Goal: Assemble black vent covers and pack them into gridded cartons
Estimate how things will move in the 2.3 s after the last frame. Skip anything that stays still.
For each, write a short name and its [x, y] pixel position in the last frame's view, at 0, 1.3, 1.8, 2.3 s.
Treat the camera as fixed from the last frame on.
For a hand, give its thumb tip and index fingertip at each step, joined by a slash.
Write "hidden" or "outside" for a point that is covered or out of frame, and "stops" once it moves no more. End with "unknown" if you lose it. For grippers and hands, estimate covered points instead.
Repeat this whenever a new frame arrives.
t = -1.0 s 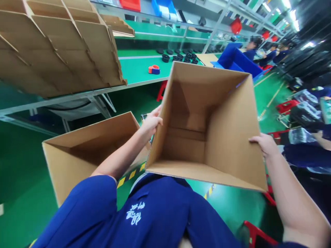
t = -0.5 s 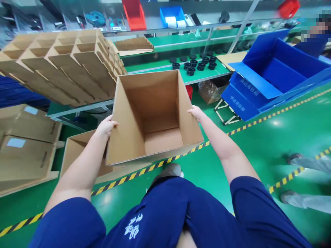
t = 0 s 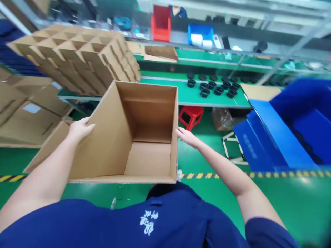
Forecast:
large open cardboard carton: [132, 132] [148, 139] [144, 136] [151, 138]
left hand: [98, 126]/[97, 120] [111, 178]/[100, 187] [113, 180]/[101, 185] [120, 176]/[111, 185]
right hand: [176, 133]/[176, 127] [175, 131]/[170, 128] [155, 133]/[150, 131] [199, 132]/[193, 137]

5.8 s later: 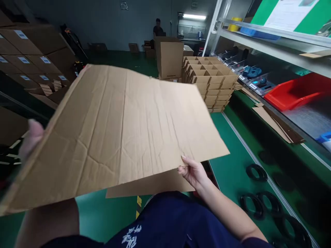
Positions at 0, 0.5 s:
flat cardboard sheet: [124, 134] [153, 129]
right hand: [181, 158]/[180, 158] [162, 144]/[162, 142]

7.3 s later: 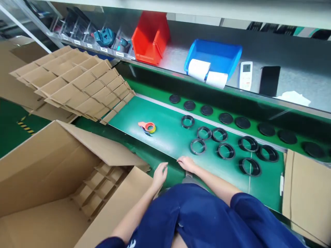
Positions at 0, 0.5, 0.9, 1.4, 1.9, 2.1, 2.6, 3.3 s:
round black louvered vent cover: [175, 99] [175, 99] [175, 100] [176, 103] [191, 126] [196, 129] [195, 128] [187, 119]
left hand: [166, 170]/[169, 166] [167, 119]/[166, 119] unknown
right hand: [179, 163]/[175, 164] [192, 142]/[189, 144] [186, 127]/[185, 130] [184, 103]/[186, 101] [197, 123]/[192, 121] [203, 125]/[196, 125] [209, 120]/[197, 123] [181, 128]/[185, 115]

